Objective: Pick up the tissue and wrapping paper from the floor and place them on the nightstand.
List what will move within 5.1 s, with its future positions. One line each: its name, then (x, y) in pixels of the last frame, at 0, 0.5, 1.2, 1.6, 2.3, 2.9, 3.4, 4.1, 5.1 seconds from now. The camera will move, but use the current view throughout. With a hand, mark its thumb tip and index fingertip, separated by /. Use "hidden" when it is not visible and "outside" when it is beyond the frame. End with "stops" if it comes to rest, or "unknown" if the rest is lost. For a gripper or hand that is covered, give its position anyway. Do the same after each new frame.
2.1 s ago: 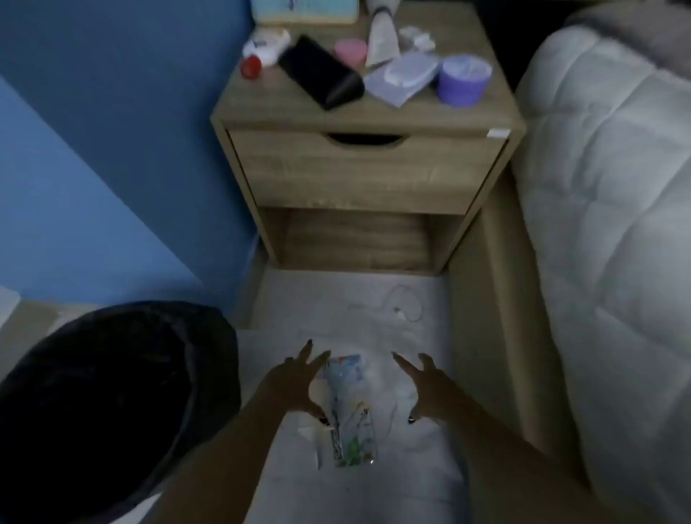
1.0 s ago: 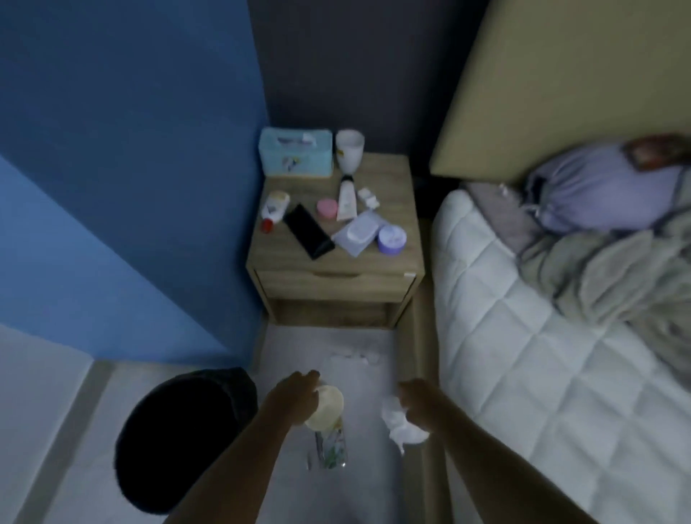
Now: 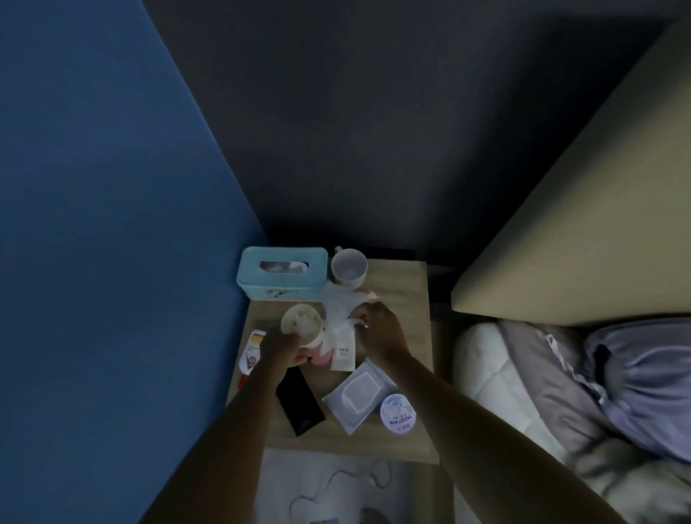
white paper cup: (303, 326) (302, 318) (284, 318) stops
colorful scissors wrapper: outside outside outside outside outside outside outside outside (361, 518)
white charging cable: (329, 479) (329, 479) (329, 479) (329, 479) (329, 479) (329, 479) (314, 503) (312, 510) outside
left hand: (303, 341)/(299, 339) (290, 319)/(288, 326) (249, 461)/(251, 468) outside (303, 518)/(285, 504) (299, 516)/(282, 500) (299, 517)/(284, 502) outside/(289, 521) (263, 512)/outside
right hand: (357, 325)/(351, 318) (367, 347)/(364, 324) (348, 495)/(349, 465) outside outside/(331, 511) outside outside outside outside/(389, 506)

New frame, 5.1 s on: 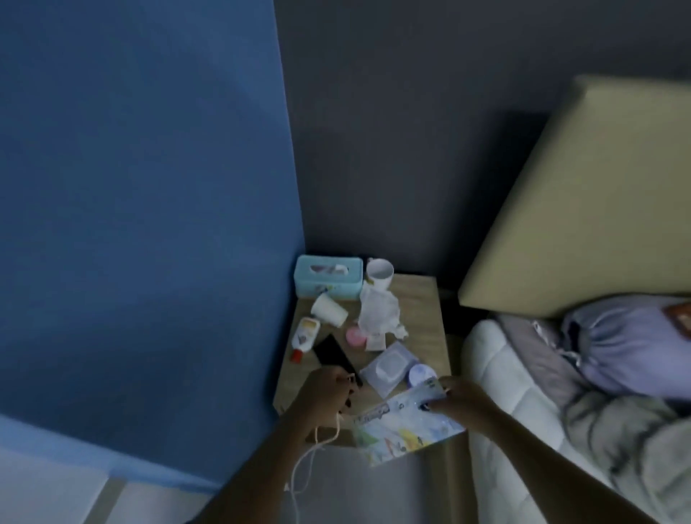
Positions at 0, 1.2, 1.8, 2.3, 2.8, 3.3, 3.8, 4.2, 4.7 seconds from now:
colorful scissors wrapper: (408, 422) (403, 326) (401, 336) (401, 343) stops
white charging cable: (310, 454) (339, 319) (337, 324) (336, 320) (352, 343) stops
left hand: (350, 384)/(353, 397) (334, 285)/(334, 289) (331, 297)/(305, 288) (317, 297)/(315, 296) (348, 352)/(335, 341) (382, 371)/(367, 361) (370, 345)/(354, 334) (345, 309)/(325, 300) (332, 301)/(315, 302)
right hand: (421, 410)/(430, 403) (421, 323)/(425, 321) (428, 337)/(436, 331) (383, 296)/(385, 299) (378, 312)/(379, 314) (412, 320)/(411, 318) (398, 310)/(401, 305) (376, 316)/(382, 299) (377, 310)/(380, 305)

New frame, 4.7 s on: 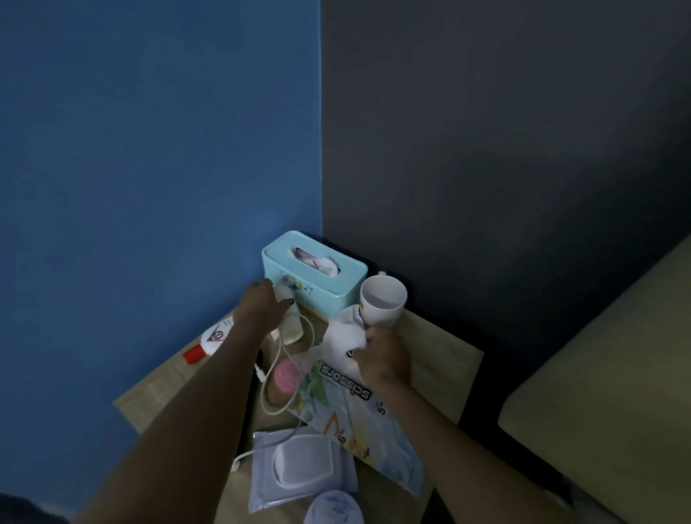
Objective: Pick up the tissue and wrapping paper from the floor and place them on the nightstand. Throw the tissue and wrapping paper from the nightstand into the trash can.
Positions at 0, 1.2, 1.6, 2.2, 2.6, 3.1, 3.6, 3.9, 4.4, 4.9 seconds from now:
white paper cup: (287, 316) (62, 351) outside outside outside outside stops
crumpled white tissue: (343, 337) (173, 360) outside outside outside outside stops
colorful scissors wrapper: (354, 423) (354, 423) (354, 423) (354, 423) (354, 423) (354, 423) (354, 423) (354, 423) (357, 428) (360, 407)
left hand: (289, 300)/(269, 291) outside outside outside outside outside outside outside outside/(143, 518) (201, 483)/(175, 480)
right hand: (348, 348)/(360, 344) (194, 359)/(197, 364) outside outside outside outside outside outside (323, 453)/(329, 413) (347, 450)/(354, 385)

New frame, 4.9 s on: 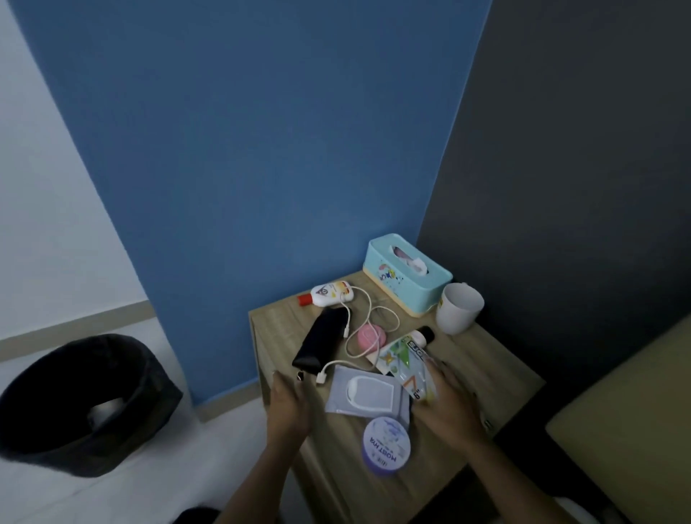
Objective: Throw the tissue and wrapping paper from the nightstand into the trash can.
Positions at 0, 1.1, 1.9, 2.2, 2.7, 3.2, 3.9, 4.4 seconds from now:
colorful scissors wrapper: (421, 380) (280, 331) (111, 409) (110, 398) (91, 403) stops
left hand: (297, 380)/(277, 376) (108, 363)/(104, 366) outside (8, 433)/outside (14, 433)/outside (20, 386)/(24, 403) (134, 354)/(141, 367) (193, 339)/(199, 348)
right hand: (407, 398)/(423, 356) (255, 364)/(275, 308) (55, 419)/(86, 394) (52, 388)/(91, 394) (75, 385)/(106, 383) (135, 369)/(159, 374) (313, 347)/(312, 348) (339, 351)/(337, 348)

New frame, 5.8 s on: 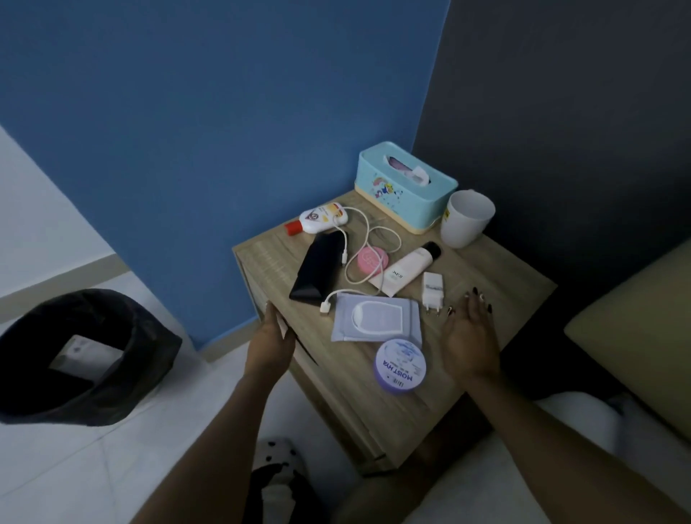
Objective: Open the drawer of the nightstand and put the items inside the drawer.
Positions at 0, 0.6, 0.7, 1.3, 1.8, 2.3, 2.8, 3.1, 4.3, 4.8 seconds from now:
wooden nightstand drawer: (306, 365) (304, 365) (299, 372) (228, 418) (197, 449) (190, 433) stops
round purple jar: (399, 365) (399, 365) (399, 365) (399, 365) (399, 365) (399, 365) (399, 365) (399, 365) (239, 345) (217, 347)
left hand: (295, 325)/(274, 299) (304, 326)/(254, 285) (296, 330)/(250, 286) (234, 377)/(176, 323) (198, 401)/(139, 348) (168, 340)/(128, 328) (161, 342)/(141, 333) (167, 344)/(141, 340) (152, 342)/(131, 338) unknown
right hand: (451, 322)/(467, 297) (452, 312)/(462, 297) (453, 311)/(461, 299) (453, 313)/(463, 305) (453, 314)/(466, 309) (452, 312)/(465, 304) (453, 314)/(464, 303) (432, 330)/(436, 306) (223, 359)/(230, 319) unknown

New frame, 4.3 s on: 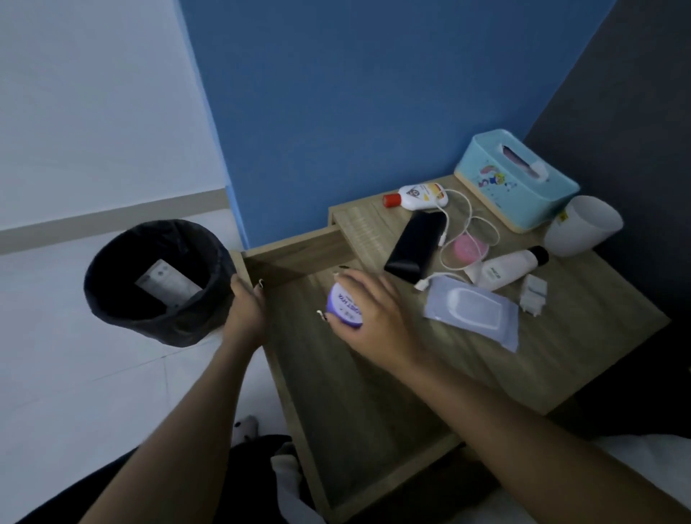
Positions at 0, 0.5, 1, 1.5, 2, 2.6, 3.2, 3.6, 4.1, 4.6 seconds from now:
round purple jar: (348, 305) (310, 302) (284, 301) (290, 303) (281, 296) stops
black glasses case: (416, 245) (416, 245) (416, 245) (416, 245) (416, 245) (421, 237) (416, 239) (371, 238) (337, 265) (309, 356)

